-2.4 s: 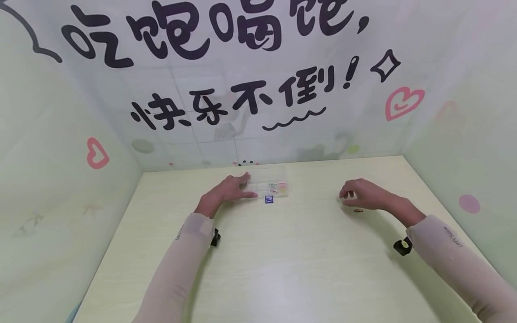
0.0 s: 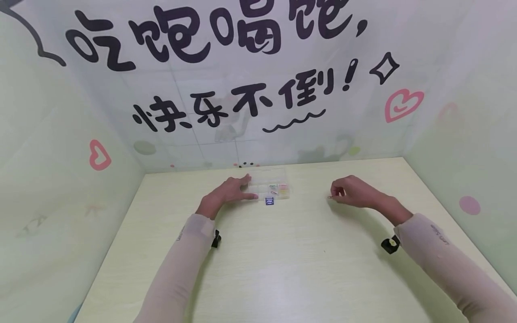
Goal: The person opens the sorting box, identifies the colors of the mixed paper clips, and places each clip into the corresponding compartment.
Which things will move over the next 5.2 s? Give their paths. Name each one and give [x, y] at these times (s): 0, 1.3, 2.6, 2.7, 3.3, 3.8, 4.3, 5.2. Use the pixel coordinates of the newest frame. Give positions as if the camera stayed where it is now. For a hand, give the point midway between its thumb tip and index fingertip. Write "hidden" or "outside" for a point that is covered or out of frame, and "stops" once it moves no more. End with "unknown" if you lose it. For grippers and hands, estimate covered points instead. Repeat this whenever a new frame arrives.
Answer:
reddish paper clip: [330, 197] [286, 189] [275, 193] stops
right hand: [326, 199] [284, 191] [281, 189] [284, 190] [310, 194] [329, 197] [343, 202] [356, 206]

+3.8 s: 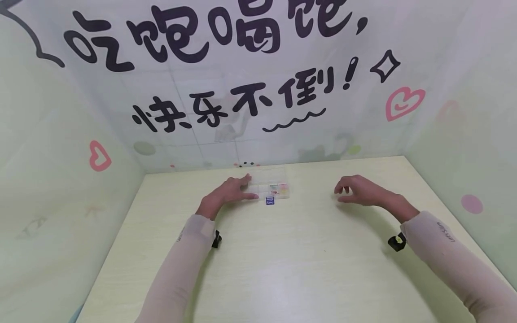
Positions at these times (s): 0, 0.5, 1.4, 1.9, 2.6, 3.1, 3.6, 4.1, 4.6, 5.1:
dark paper clip: [366, 204] [366, 204] [366, 204] [365, 205] [359, 203] [348, 197] [336, 193] [321, 192] [306, 190] [293, 190]
right hand: [329, 197] [344, 201] [357, 206] [358, 206] [353, 203] [343, 198] [330, 195] [316, 193] [302, 191] [289, 192]

